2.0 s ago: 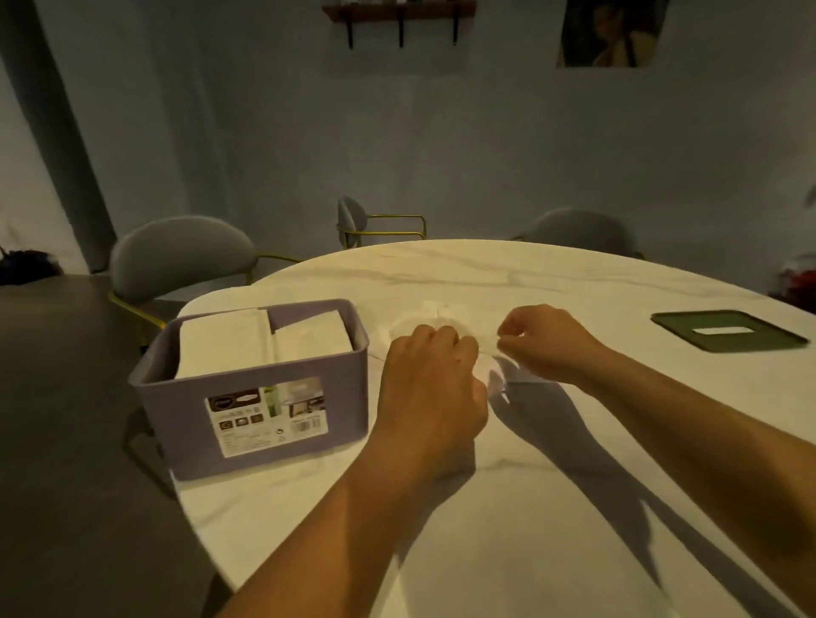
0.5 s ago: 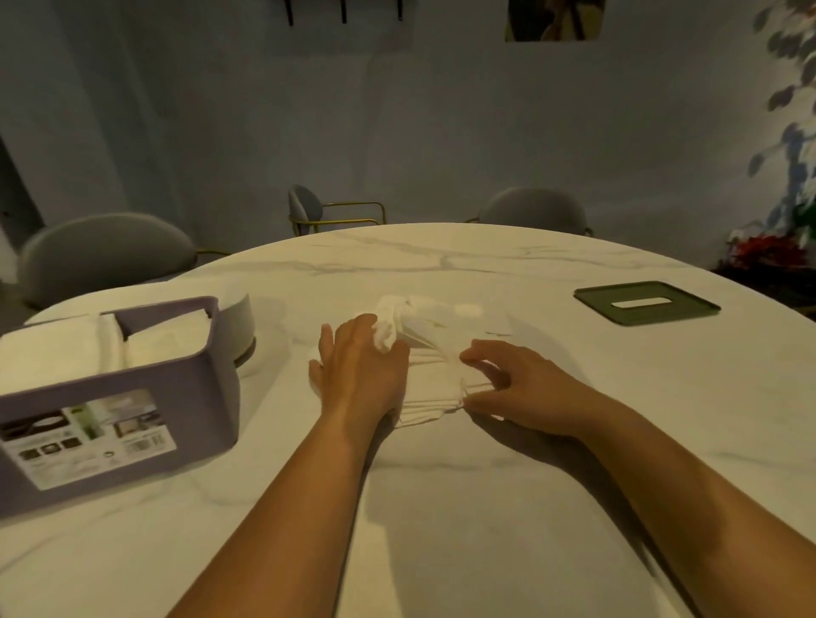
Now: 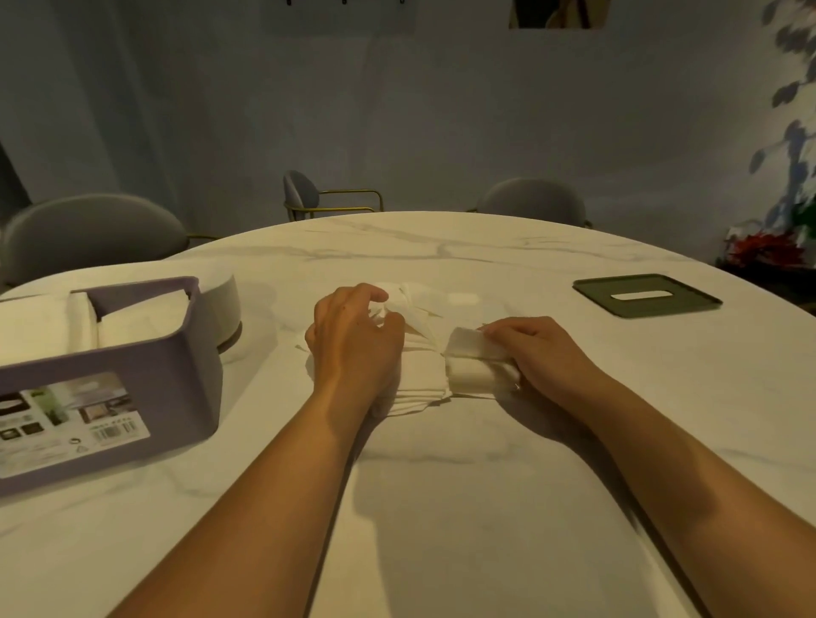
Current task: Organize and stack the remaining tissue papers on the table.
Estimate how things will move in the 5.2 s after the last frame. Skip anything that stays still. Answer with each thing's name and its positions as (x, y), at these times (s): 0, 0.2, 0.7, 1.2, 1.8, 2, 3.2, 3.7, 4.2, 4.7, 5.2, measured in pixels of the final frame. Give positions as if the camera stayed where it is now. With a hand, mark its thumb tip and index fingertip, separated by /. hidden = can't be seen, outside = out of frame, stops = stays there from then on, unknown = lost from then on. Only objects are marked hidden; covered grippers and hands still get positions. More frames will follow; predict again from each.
stack of white folded tissues: (477, 347) (475, 348) (473, 375) (485, 318) (487, 333) (499, 331) (417, 312) (383, 311) (386, 311) (424, 326) (429, 339)
white folded tissue: hidden hidden hidden hidden hidden hidden (476, 371) (476, 371) (483, 352) (513, 307) (429, 324)
left hand: (384, 307)/(381, 292) (383, 318)/(391, 300) (387, 318)/(392, 298) (386, 314)/(374, 284) (386, 316)/(395, 301) (387, 312)/(392, 295) (400, 296)/(420, 286) (346, 274)/(391, 279) (367, 273)/(400, 278) (406, 278)/(447, 299) (408, 279)/(438, 295)
right hand: (490, 333)/(484, 355) (475, 339)/(461, 346) (464, 376)/(452, 348) (498, 305)/(488, 307) (511, 318)/(500, 326) (528, 323)/(517, 326) (494, 297)/(486, 287) (466, 395)/(450, 348) (483, 339)/(469, 336) (533, 275)/(535, 273) (446, 324)/(436, 309)

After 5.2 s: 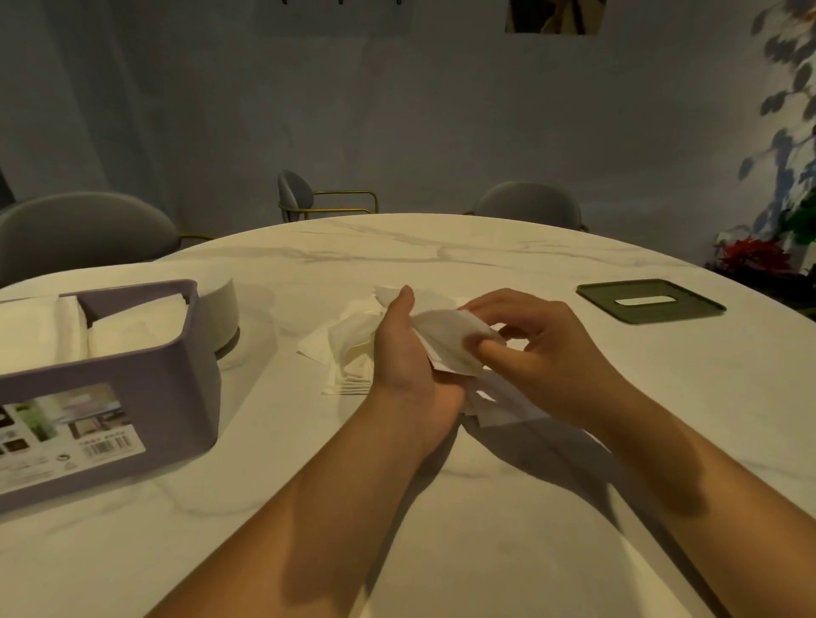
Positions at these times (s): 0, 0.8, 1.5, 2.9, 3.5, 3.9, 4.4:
stack of white folded tissues: (437, 347) (394, 327) (393, 330) (444, 355) (447, 345) (427, 335) (397, 331)
white folded tissue: (506, 405) (506, 405) (471, 356) (436, 319) (526, 284) (426, 331) hidden
left hand: (417, 285)/(446, 301) (339, 288)/(395, 288) (343, 284)/(402, 291) (387, 285)/(438, 295) (406, 287)/(462, 310) (381, 273)/(437, 290) (338, 279)/(404, 288)
right hand: (458, 331)/(449, 317) (463, 426)/(452, 364) (486, 341)/(473, 337) (466, 311)/(446, 325) (531, 268)/(530, 270) (448, 321)/(454, 293) (473, 394)/(458, 368)

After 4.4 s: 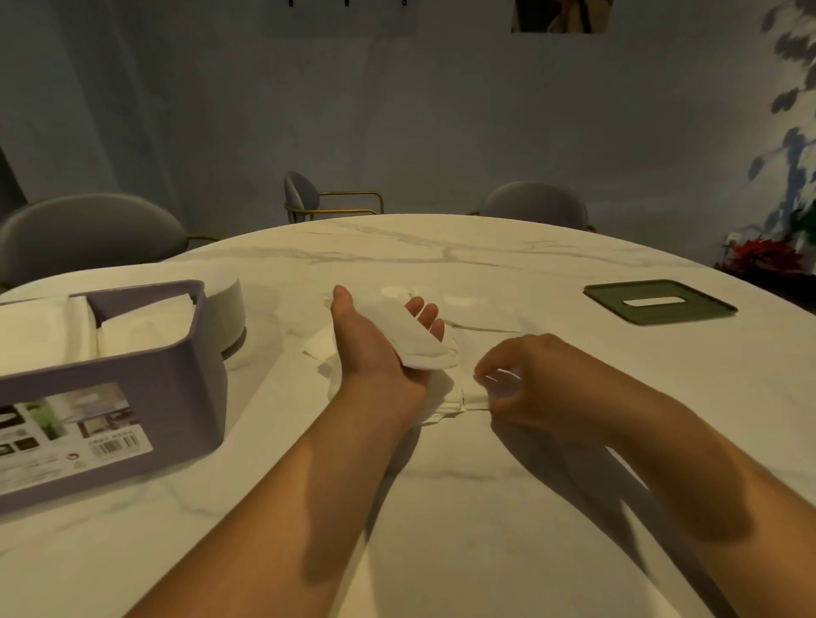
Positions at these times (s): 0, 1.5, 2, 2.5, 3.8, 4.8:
stack of white folded tissues: (403, 331) (440, 340) (392, 329) (396, 328) (429, 350) (444, 360)
white folded tissue: (486, 315) (486, 315) (486, 315) (458, 307) (469, 308) (493, 328)
left hand: (344, 279)/(409, 288) (409, 281)/(449, 301) (328, 284)/(396, 288) (337, 280)/(402, 287) (399, 276)/(437, 302) (420, 285)/(448, 305)
right hand: (479, 395)/(464, 368) (487, 307)/(458, 319) (497, 323)/(501, 299) (457, 310)/(462, 303) (479, 300)/(475, 304) (494, 288)/(498, 291)

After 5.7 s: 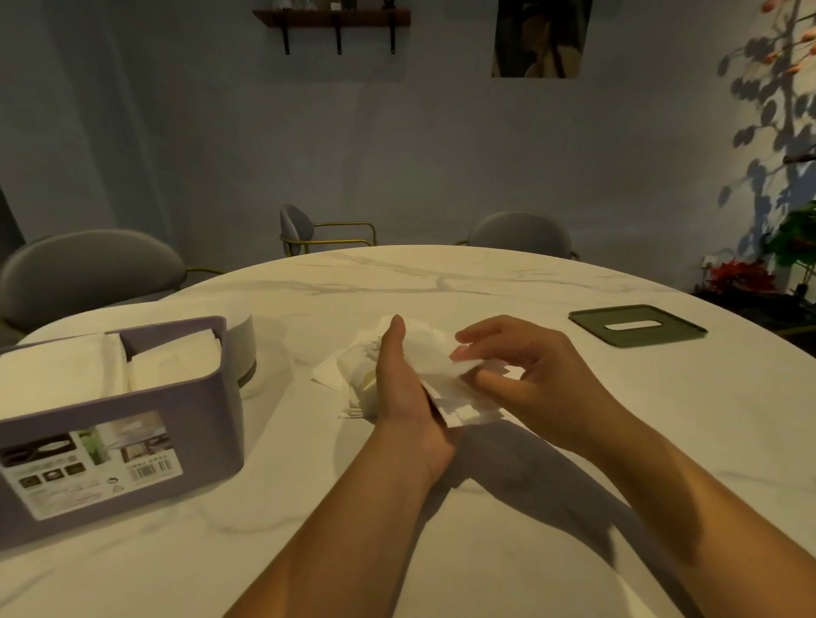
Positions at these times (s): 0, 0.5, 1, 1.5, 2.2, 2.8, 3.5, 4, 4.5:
stack of white folded tissues: (446, 380) (412, 374) (413, 377) (434, 382) (437, 385) (460, 393) (455, 384) (455, 385) (473, 334)
white folded tissue: (494, 388) (494, 388) (495, 374) (519, 352) (522, 350) (480, 342) (540, 304) (457, 372) hidden
left hand: (400, 316)/(425, 338) (355, 318)/(409, 322) (358, 321)/(410, 328) (379, 321)/(427, 329) (387, 322)/(441, 334) (420, 321)/(466, 339) (420, 323)/(448, 336) (427, 326)/(445, 331) (440, 337)/(426, 319)
right hand: (457, 365)/(449, 358) (503, 362)/(508, 351) (500, 375)/(496, 375) (543, 338)/(530, 346) (539, 338)/(534, 350) (491, 309)/(477, 318) (533, 298)/(536, 290) (476, 328)/(445, 326) (493, 337)/(492, 317)

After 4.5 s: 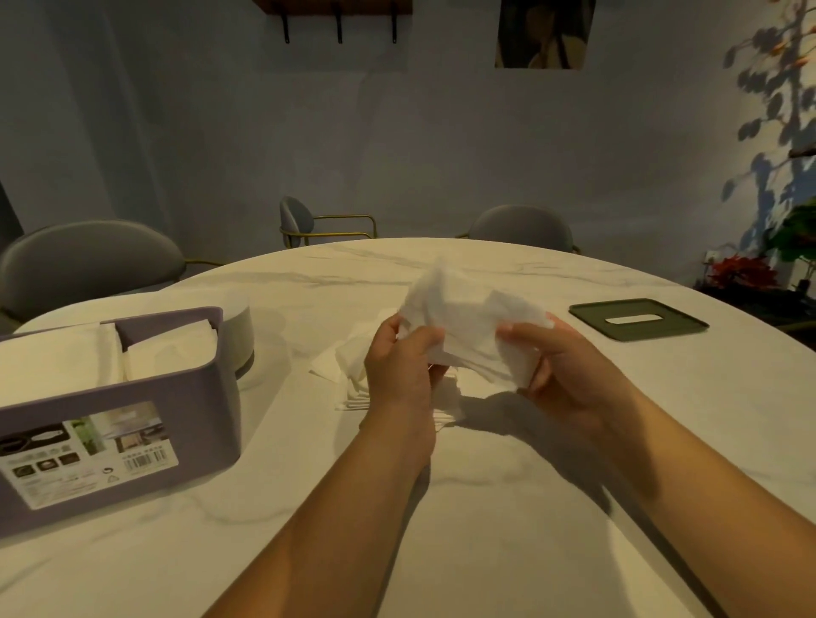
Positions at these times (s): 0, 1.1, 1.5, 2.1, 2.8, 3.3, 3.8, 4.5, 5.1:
stack of white folded tissues: (472, 326) (504, 379) (510, 382) (513, 380) (515, 394) (502, 413) (496, 397) (500, 398) (498, 388)
white folded tissue: hidden hidden hidden hidden (410, 334) (453, 339) (463, 338) (447, 344) (474, 347)
left hand: (439, 329)/(425, 311) (493, 365)/(469, 298) (487, 354)/(459, 310) (441, 326)/(447, 332) (360, 318)/(356, 317) (437, 305)/(417, 308) (434, 317)/(437, 318) (426, 309)/(399, 308) (440, 333)/(454, 343)
right hand: (492, 329)/(492, 310) (508, 353)/(507, 303) (525, 375)/(516, 317) (521, 379)/(519, 316) (542, 391)/(522, 364) (517, 402)/(493, 375) (507, 386)/(485, 352) (510, 380)/(503, 361) (498, 370)/(498, 352)

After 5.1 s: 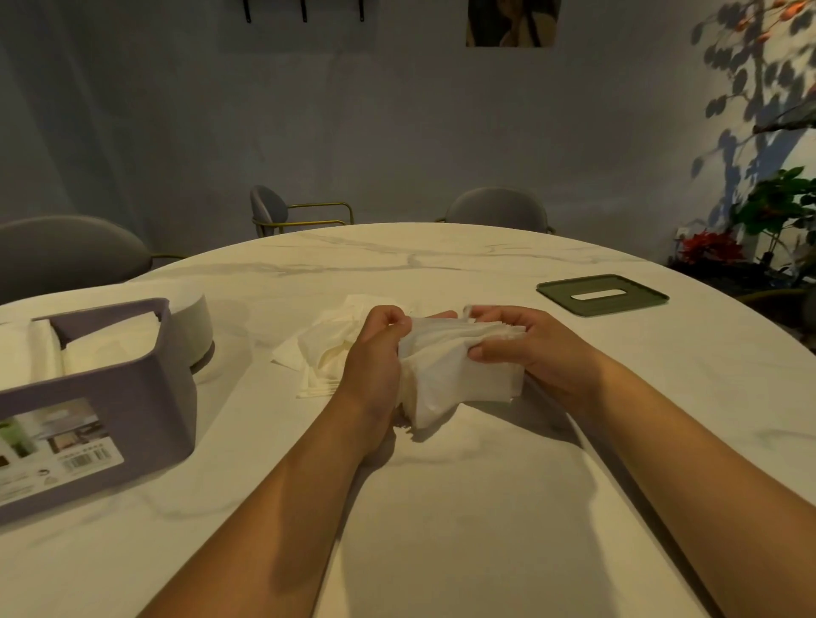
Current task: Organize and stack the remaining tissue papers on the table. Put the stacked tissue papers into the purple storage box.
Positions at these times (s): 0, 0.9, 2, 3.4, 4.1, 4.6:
stack of white folded tissues: (459, 367) (474, 345) (478, 352) (473, 363) (161, 286) (74, 305)
left hand: (400, 316)/(412, 324) (454, 350)/(426, 284) (472, 363)/(451, 294) (474, 328)/(464, 317) (168, 244)/(140, 214) (44, 300)/(24, 252)
right hand: (459, 350)/(459, 332) (494, 342)/(491, 284) (509, 344)/(508, 331) (449, 309)/(457, 283) (179, 266)/(193, 268) (92, 287)/(135, 252)

